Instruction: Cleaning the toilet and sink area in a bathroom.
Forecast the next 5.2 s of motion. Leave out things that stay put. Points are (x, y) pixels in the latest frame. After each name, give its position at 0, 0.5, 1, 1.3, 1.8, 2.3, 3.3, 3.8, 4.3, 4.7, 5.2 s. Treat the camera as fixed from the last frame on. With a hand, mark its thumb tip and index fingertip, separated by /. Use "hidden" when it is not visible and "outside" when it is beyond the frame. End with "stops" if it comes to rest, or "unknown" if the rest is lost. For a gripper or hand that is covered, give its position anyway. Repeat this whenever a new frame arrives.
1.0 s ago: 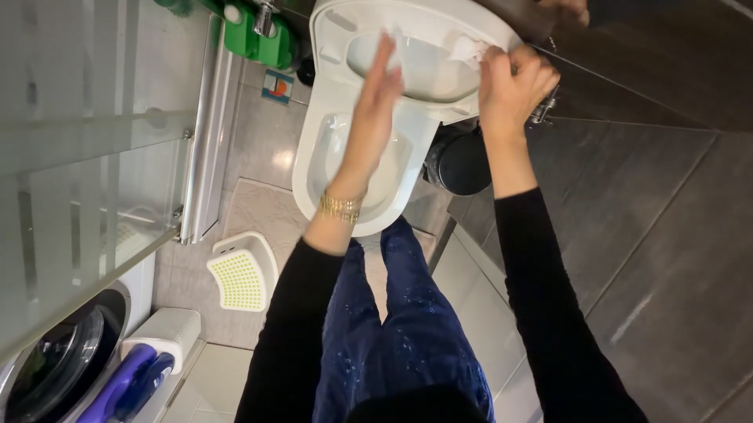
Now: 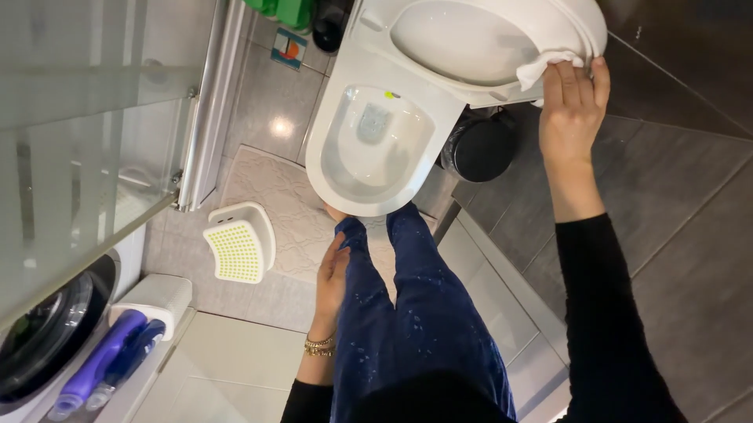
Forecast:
white cleaning wipe: (541, 67) (565, 65) (586, 62) (599, 61) (449, 94) (451, 87) (456, 72) (400, 150) (361, 205) (455, 88) (409, 187)
white toilet lid: (476, 38) (476, 38) (476, 38) (476, 38) (476, 38) (476, 38) (476, 38) (476, 38) (476, 38) (442, 76) (413, 110)
left hand: (345, 257)/(342, 236) (334, 262)/(331, 242) (333, 260)/(332, 243) (333, 262)/(333, 244) (335, 258)/(335, 243) (326, 257)/(327, 244) (329, 256)/(332, 244) (325, 262)/(329, 250) (320, 264)/(324, 252) (294, 186)/(298, 174) (285, 55)/(292, 33)
right hand: (554, 80)/(547, 67) (399, 32)/(391, 22) (496, 23)/(493, 3) (543, 91)/(573, 77) (443, 112)/(441, 99) (420, 59)/(416, 50) (467, 101)/(458, 85) unknown

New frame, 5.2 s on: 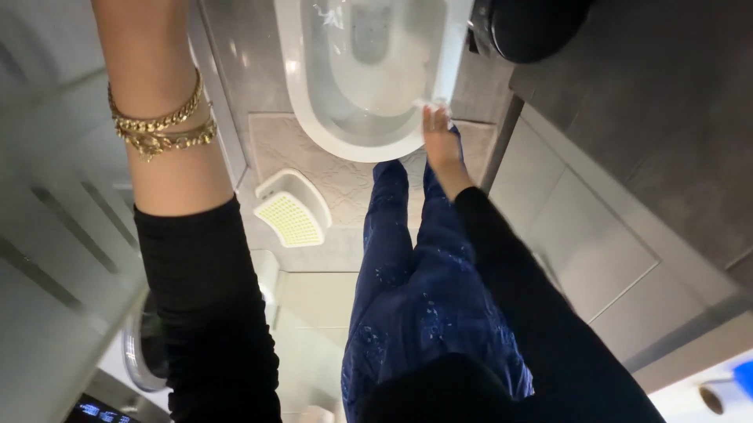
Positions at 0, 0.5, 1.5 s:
white cleaning wipe: (440, 112) (469, 110) hidden
white toilet lid: (374, 24) (371, 66) (322, 5)
left hand: (161, 24)/outside (243, 141)/(235, 121) (308, 201)/(300, 191)
right hand: (433, 132)/(427, 107) (470, 131)/(466, 117) (462, 115)/(463, 106)

